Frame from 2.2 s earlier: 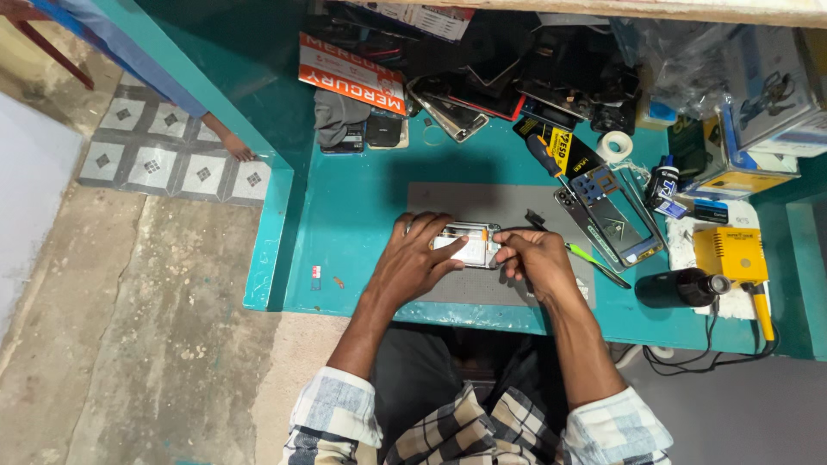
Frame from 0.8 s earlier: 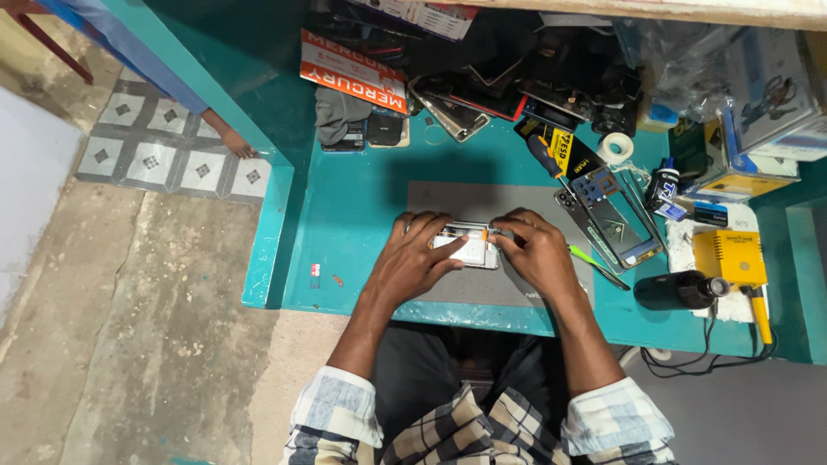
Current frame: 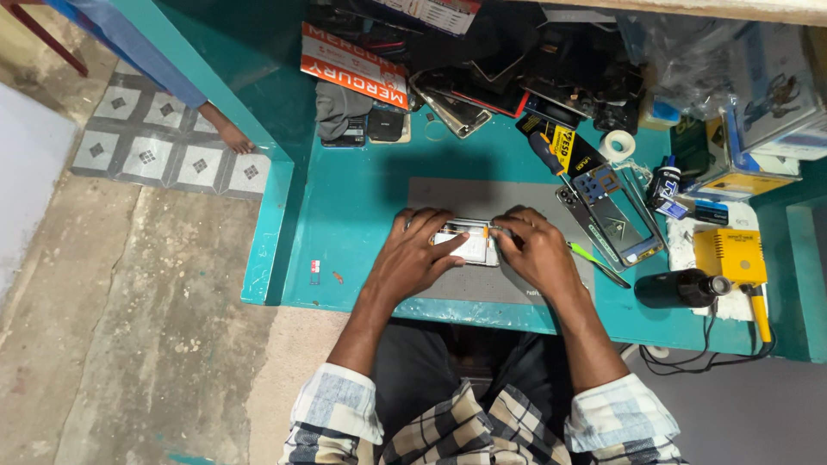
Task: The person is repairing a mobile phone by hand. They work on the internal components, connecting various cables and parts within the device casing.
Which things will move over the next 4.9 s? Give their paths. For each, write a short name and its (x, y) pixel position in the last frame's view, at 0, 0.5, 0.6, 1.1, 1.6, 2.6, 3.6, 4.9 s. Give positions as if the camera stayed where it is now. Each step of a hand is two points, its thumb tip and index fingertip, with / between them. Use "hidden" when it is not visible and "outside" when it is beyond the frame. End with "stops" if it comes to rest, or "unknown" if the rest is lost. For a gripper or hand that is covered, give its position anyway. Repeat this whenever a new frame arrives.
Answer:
green and black toothbrush: (578, 249) (578, 249) (578, 249) (578, 249) (574, 245) (558, 258) (554, 246) (560, 252)
right hand: (496, 233)/(497, 221) (494, 233)/(497, 221) (496, 234)/(499, 222) (555, 229)/(555, 218) (546, 237)/(551, 224) (526, 250)/(511, 231) (515, 241)/(506, 229) (520, 246)/(510, 234)

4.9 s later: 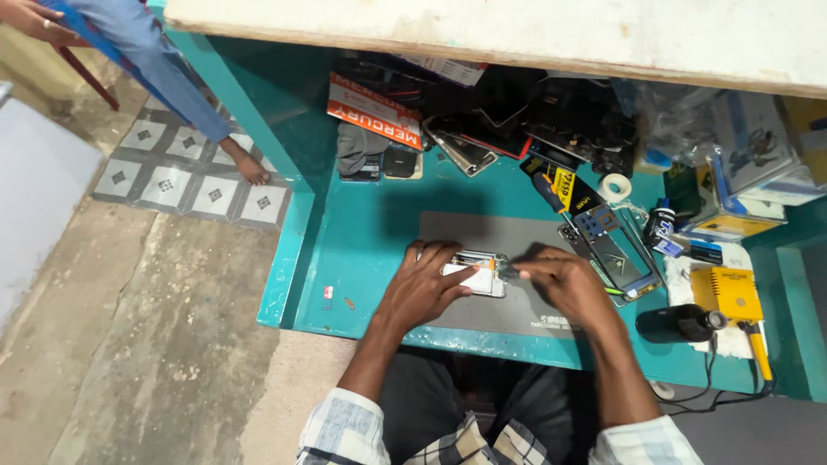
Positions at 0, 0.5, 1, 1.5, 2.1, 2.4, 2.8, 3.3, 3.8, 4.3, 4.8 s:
green and black toothbrush: (562, 282) (555, 286) (555, 277) (560, 280) (578, 261) stops
right hand: (524, 275)/(515, 264) (525, 279)/(510, 267) (520, 272)/(512, 259) (522, 275)/(516, 261) (541, 262)/(532, 250) (520, 276)/(509, 265) (519, 279)/(505, 265) (518, 277)/(506, 262) (514, 279)/(502, 263) (513, 282)/(501, 263) (518, 273)/(507, 256)

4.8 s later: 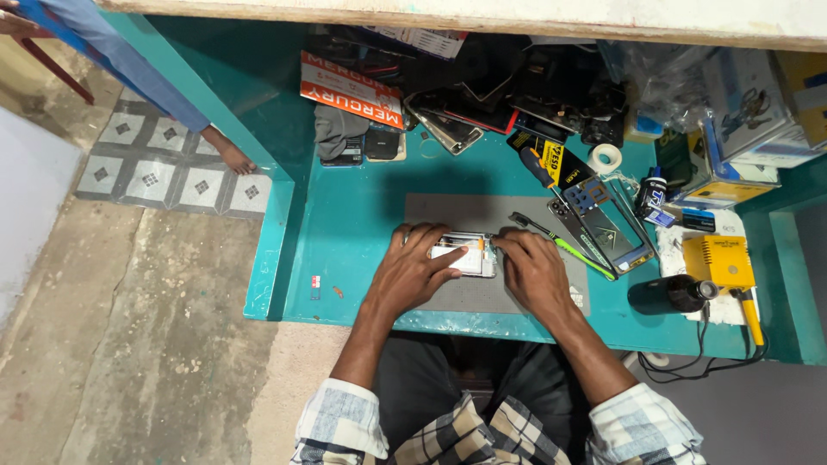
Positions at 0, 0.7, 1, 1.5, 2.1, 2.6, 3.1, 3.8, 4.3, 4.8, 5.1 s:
right hand: (509, 257)/(497, 240) (505, 262)/(492, 246) (505, 258)/(491, 245) (509, 258)/(497, 239) (503, 263)/(493, 248) (504, 266)/(493, 248) (503, 264)/(493, 248) (506, 260)/(494, 249) (500, 239)/(500, 240) (494, 245)/(498, 244) (495, 245)/(498, 243)

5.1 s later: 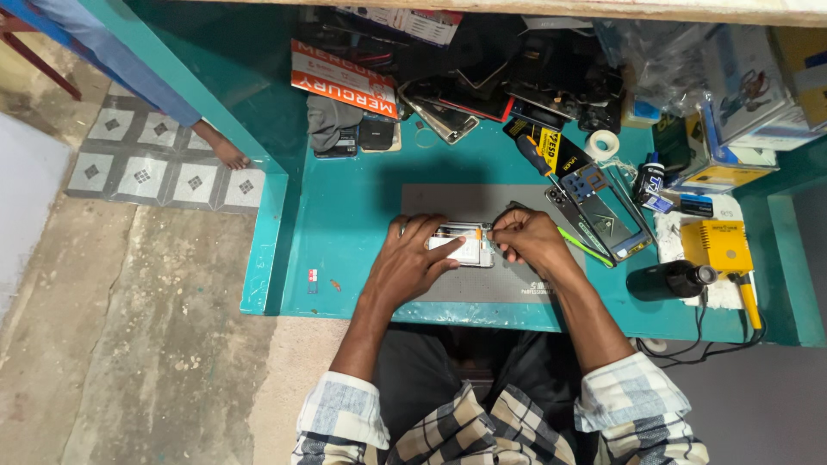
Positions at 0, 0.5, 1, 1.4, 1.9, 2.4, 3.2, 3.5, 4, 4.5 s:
right hand: (493, 235)/(496, 234) (494, 237)/(496, 235) (490, 237)/(495, 237) (493, 237)/(496, 234) (487, 245)/(498, 238) (487, 244)/(497, 237) (497, 227)/(498, 233) (505, 241)/(492, 251) stops

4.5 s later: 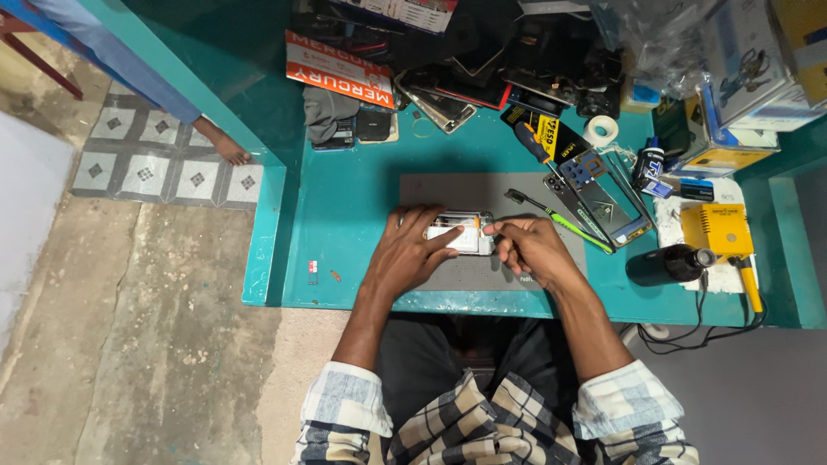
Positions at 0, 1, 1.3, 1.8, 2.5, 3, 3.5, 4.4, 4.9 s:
green and black toothbrush: (560, 220) (560, 220) (560, 220) (560, 220) (561, 217) (522, 266) (517, 281) (508, 296) (529, 269)
left hand: (456, 257)/(461, 230) (457, 256)/(461, 229) (456, 257)/(461, 230) (458, 256)/(462, 229) (457, 256)/(461, 228) (474, 244)/(472, 216) (477, 239)/(474, 212) (461, 237)/(472, 212) (461, 238)/(471, 212)
right hand: (502, 225)/(489, 233) (500, 227)/(487, 233) (500, 228)/(487, 233) (504, 230)/(488, 236) (544, 215)/(550, 206) (515, 259)/(514, 234) (500, 264)/(503, 240) (491, 279)/(489, 260) (517, 266)/(511, 238)

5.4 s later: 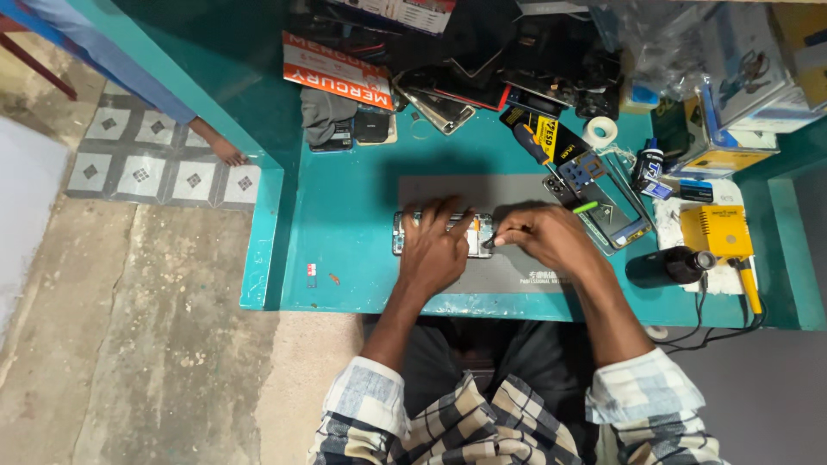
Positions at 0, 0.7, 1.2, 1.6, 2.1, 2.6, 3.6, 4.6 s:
green and black toothbrush: (541, 225) (513, 194) (511, 193) (512, 189) (529, 197) (525, 197) (533, 195) (526, 218)
right hand: (496, 240)/(501, 232) (484, 220)/(483, 224) (482, 227)/(482, 227) (483, 216)/(482, 218) (494, 224)/(492, 216) (493, 228)/(492, 221) (498, 217)/(494, 212) (482, 229)/(481, 224)

